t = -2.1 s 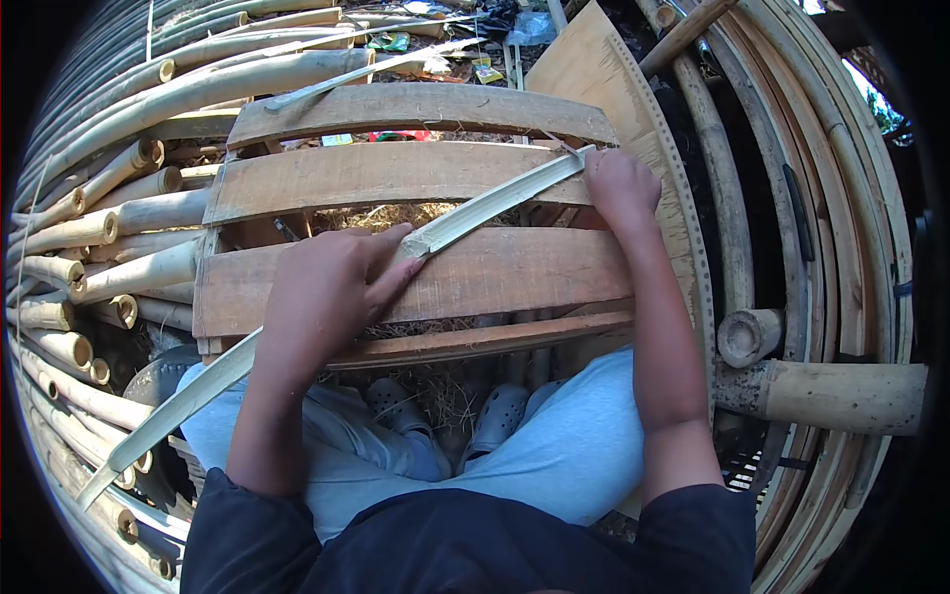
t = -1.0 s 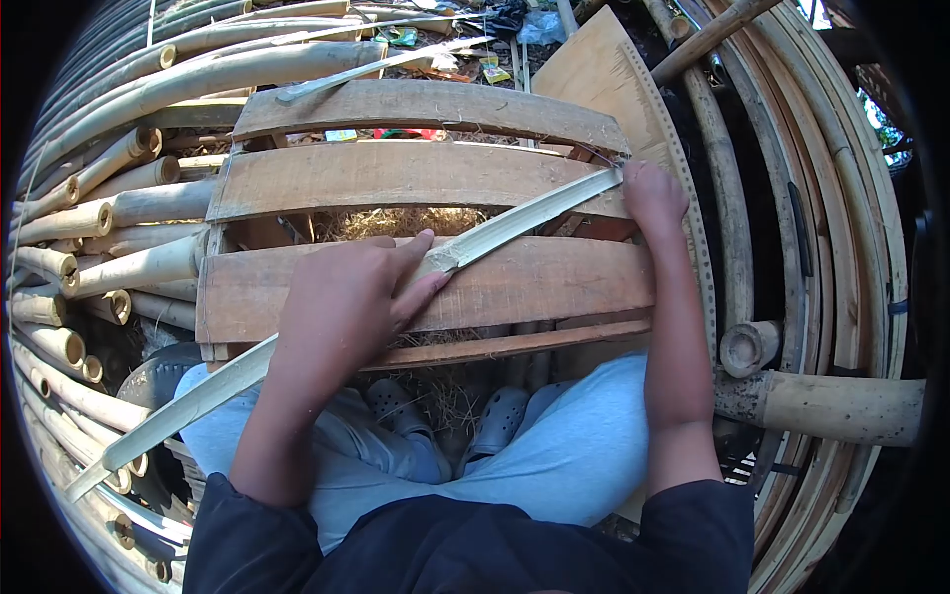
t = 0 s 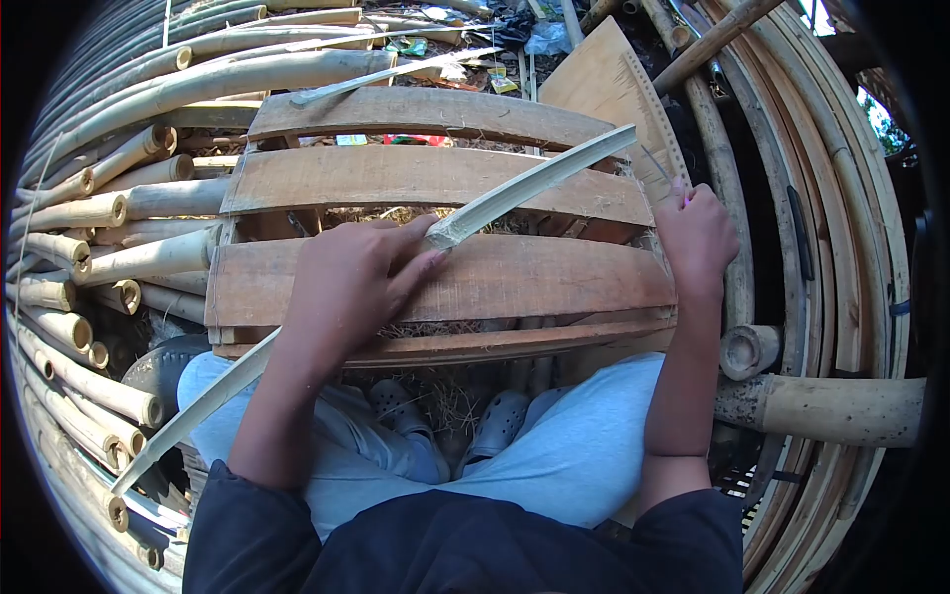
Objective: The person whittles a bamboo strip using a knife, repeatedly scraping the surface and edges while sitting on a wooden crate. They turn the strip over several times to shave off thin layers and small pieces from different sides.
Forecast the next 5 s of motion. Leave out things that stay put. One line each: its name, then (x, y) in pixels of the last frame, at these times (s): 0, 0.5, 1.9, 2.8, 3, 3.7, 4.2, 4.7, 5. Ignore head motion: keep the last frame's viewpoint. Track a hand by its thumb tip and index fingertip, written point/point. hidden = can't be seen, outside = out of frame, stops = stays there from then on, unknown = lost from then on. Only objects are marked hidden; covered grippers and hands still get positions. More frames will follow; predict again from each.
long bamboo strip with a node: (441, 236) (464, 263) (461, 258) (460, 261) (463, 262) (461, 253) (462, 254) (470, 257) (468, 261)
knife with pink handle: (669, 181) (524, 226) (530, 218) (484, 240) (482, 245) (503, 232) (500, 242) (530, 210) (513, 226)
left hand: (434, 257)/(426, 221) (452, 280)/(448, 255) (441, 278)/(434, 258) (438, 279)/(415, 274) (441, 279)/(417, 276) (436, 272)/(418, 263) (437, 275)/(421, 266) (448, 281)/(438, 264) (444, 284)/(432, 272)
right hand: (679, 179)/(690, 207) (543, 234)/(542, 231) (546, 229)/(550, 228) (510, 263)/(517, 260) (510, 270)/(516, 265) (535, 248)/(546, 246) (507, 250)/(533, 266) (551, 205)/(557, 236) (538, 215)/(550, 251)

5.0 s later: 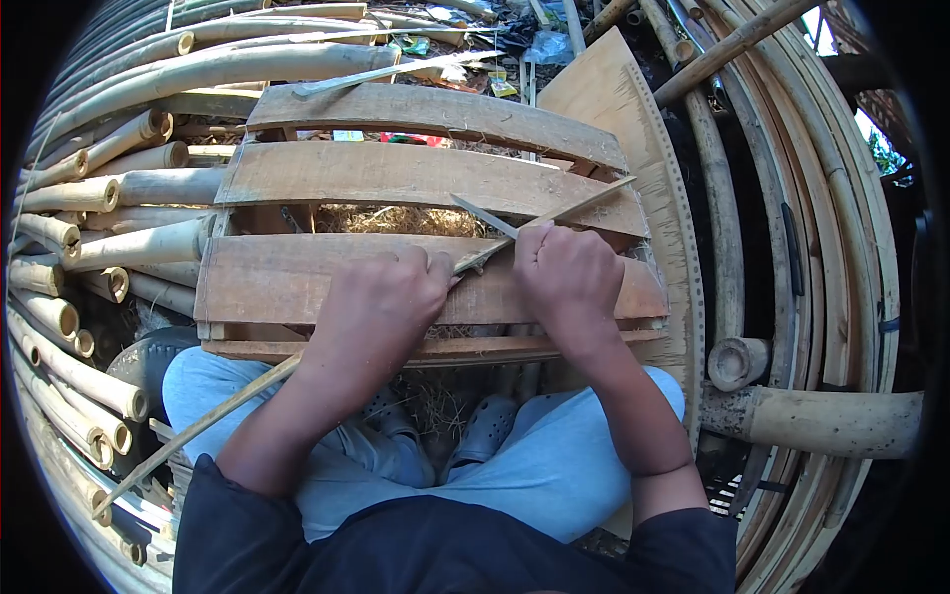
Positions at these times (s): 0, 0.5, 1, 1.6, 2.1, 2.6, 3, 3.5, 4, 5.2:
knife with pink handle: (512, 232) (524, 243) (534, 239) (601, 210) (646, 205) (666, 196) (546, 208) (548, 209) (538, 220) (550, 229)
left hand: (443, 287)/(430, 274) (436, 286)/(428, 271) (423, 289)/(428, 273) (441, 292)/(445, 266) (419, 291)/(442, 260) (436, 280)/(427, 263) (437, 272)/(420, 259) (434, 284)/(418, 274) (437, 282)/(417, 272) (435, 273)/(420, 258)
right hand: (539, 222)/(548, 258) (554, 229)/(561, 262) (557, 224)/(562, 258) (620, 201)/(622, 235) (654, 195)/(657, 224) (686, 192)/(679, 217) (571, 207)/(572, 241) (562, 207)/(567, 243) (567, 213)/(569, 251) (565, 215)/(570, 250)

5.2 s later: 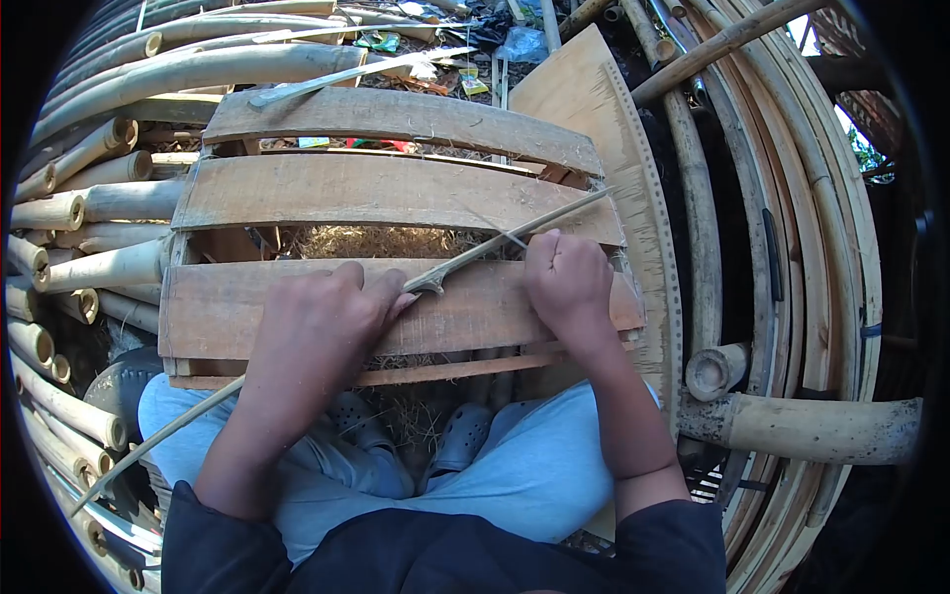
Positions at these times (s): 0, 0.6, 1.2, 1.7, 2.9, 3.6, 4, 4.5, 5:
knife with pink handle: (522, 245) (558, 201) (560, 198) (570, 191) (536, 203) (476, 256) (482, 235) (490, 230) (510, 219)
right hand: (538, 231)/(543, 265) (567, 197)/(569, 227) (577, 191)/(580, 214) (589, 188)/(591, 212) (557, 203)/(561, 234) (497, 244)/(508, 277) (523, 218)/(532, 256) (518, 222)/(529, 255) (545, 206)/(551, 242)

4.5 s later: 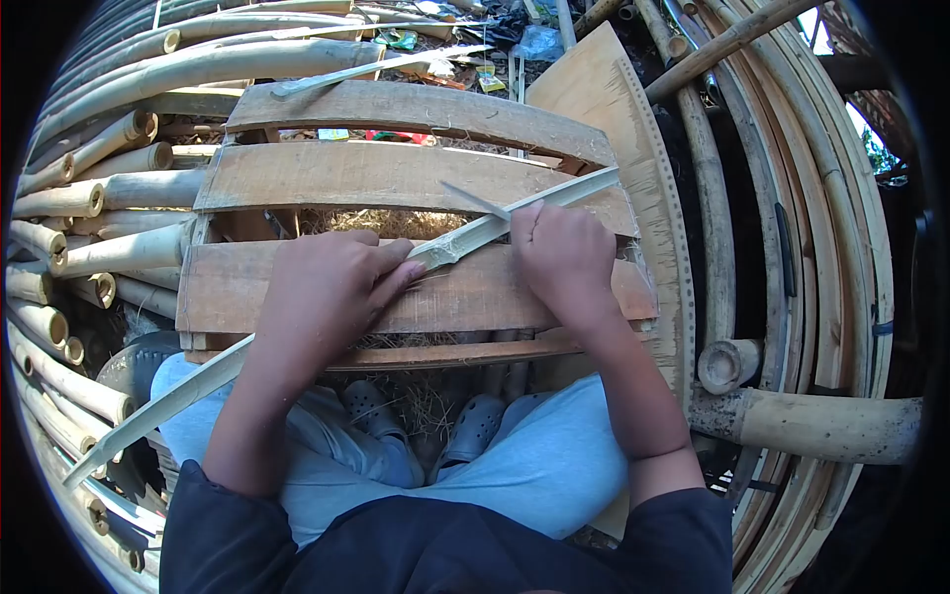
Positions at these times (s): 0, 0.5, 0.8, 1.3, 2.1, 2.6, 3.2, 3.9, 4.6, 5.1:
long bamboo strip with a node: (438, 252) (436, 252) (433, 253) (435, 255) (462, 276) (467, 277) (475, 303) (416, 254) (437, 256) (436, 259)
knife with pink handle: (505, 215) (524, 206) (520, 211) (554, 193) (550, 250) (488, 254) (497, 282) (652, 217) (623, 208) (628, 212)
left hand: (413, 269)/(398, 253) (411, 266)/(397, 252) (410, 264)/(398, 251) (413, 271)/(399, 253) (437, 315)/(437, 270) (444, 305)/(422, 280) (446, 319)/(440, 306) (380, 277)/(364, 274) (419, 272)/(392, 263) (415, 275)/(389, 266)
right hand: (531, 207)/(543, 241) (558, 193)/(565, 230) (546, 200)/(554, 237) (574, 187)/(577, 222) (569, 271)/(571, 268) (512, 287)/(521, 286) (527, 306)/(534, 304) (655, 230)/(650, 237) (628, 206)/(616, 231) (637, 205)/(624, 233)

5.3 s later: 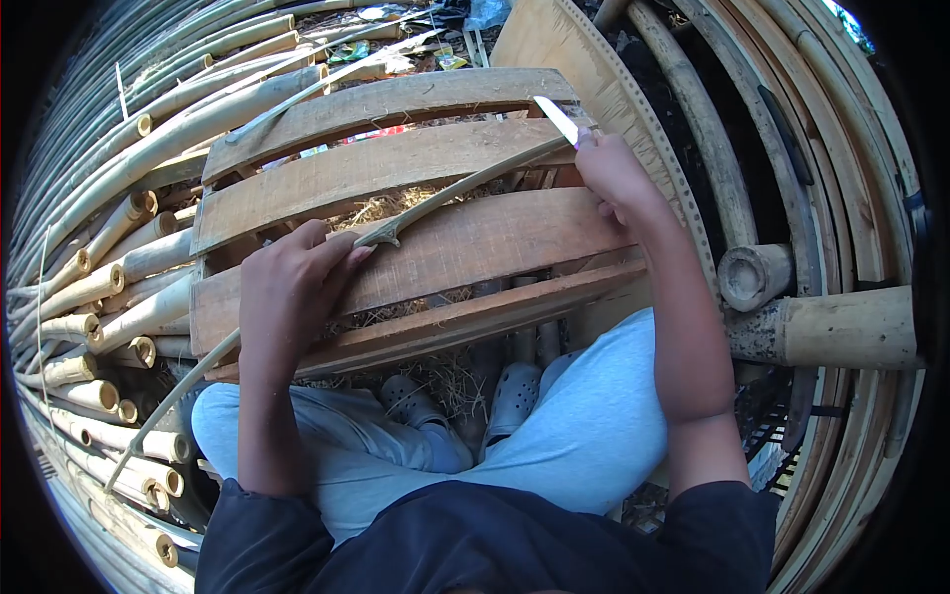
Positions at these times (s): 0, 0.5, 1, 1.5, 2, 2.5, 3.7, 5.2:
long bamboo strip with a node: (382, 233) (384, 234) (373, 246) (330, 283) (344, 278) (359, 274) (369, 258) (381, 251)
knife with pink handle: (576, 138) (555, 145) (590, 107) (524, 152) (533, 139) (639, 145) (591, 137) (603, 136)
left hand: (365, 255)/(347, 252) (365, 252)/(353, 242) (356, 264)/(341, 254) (327, 307)/(312, 290) (340, 299)/(340, 268) (352, 307)/(355, 270) (368, 282)/(360, 251) (365, 292)/(389, 238)
right hand: (586, 127)/(587, 164) (563, 137)/(571, 174) (582, 128)/(602, 130) (533, 160)/(539, 157) (533, 156)/(542, 150) (647, 158)/(644, 154) (593, 135)/(602, 146) (605, 135)/(611, 147)

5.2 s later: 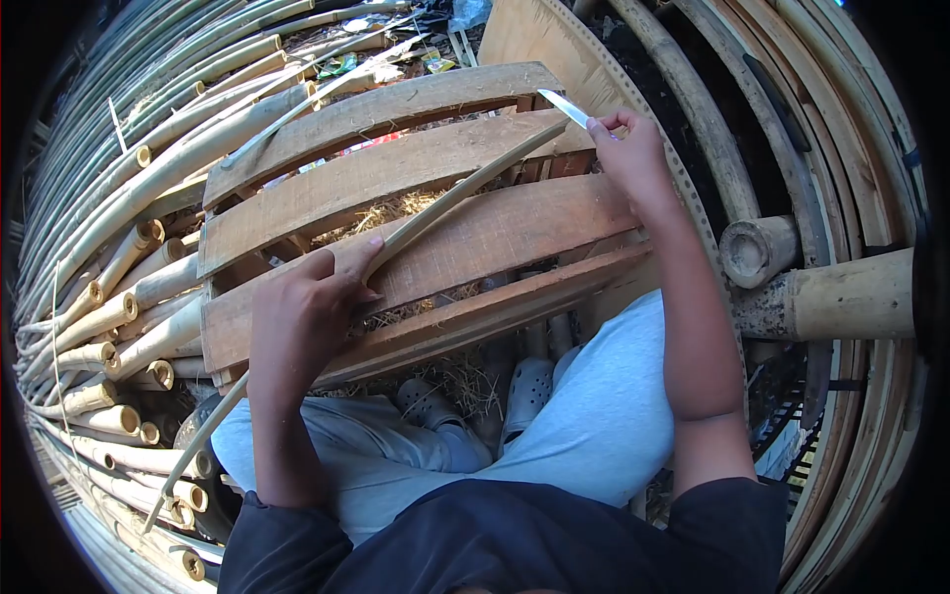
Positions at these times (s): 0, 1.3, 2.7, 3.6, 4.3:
knife with pink handle: (588, 123) (593, 125) (547, 143) (563, 126) (563, 115)
right hand: (590, 121)/(598, 133) (595, 122)/(604, 134) (556, 137)/(568, 151) (562, 128)/(579, 150) (561, 116)/(582, 137)

